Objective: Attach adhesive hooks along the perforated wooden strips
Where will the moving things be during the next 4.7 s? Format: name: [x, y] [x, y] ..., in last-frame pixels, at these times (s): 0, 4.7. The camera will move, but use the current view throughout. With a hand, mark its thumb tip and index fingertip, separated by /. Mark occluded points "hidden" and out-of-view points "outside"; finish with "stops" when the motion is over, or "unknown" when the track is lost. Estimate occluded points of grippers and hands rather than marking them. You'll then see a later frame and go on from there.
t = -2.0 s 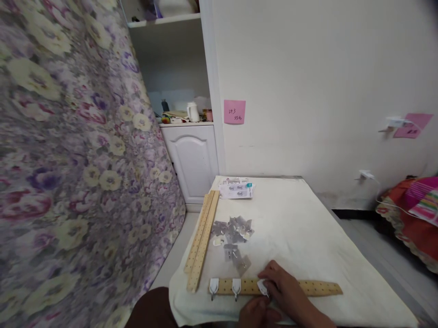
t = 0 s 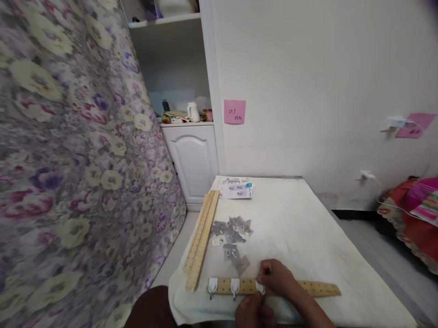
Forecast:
white adhesive hook: [235, 287] [230, 301]
white adhesive hook: [260, 288] [254, 294]
right hand: [263, 281]/[262, 282] [264, 262]/[264, 266]

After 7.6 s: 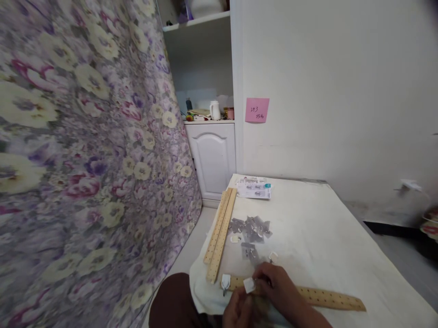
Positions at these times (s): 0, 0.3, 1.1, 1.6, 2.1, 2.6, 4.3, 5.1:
right hand: [262, 283]/[255, 283] [260, 303]/[260, 305] [261, 280]/[258, 281] [258, 278]/[253, 280] [258, 278]/[253, 281] [260, 272]/[253, 276] [256, 278]/[251, 281] [256, 276]/[253, 280]

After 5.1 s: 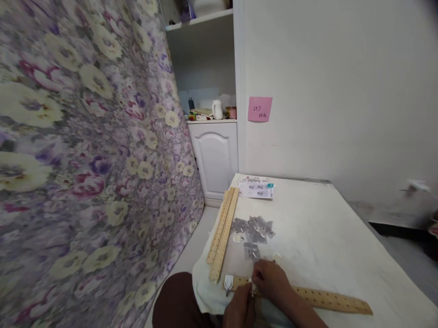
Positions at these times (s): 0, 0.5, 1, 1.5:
right hand: [259, 277]/[256, 281] [262, 278]/[255, 278] [259, 284]/[255, 291] [264, 280]/[256, 279]

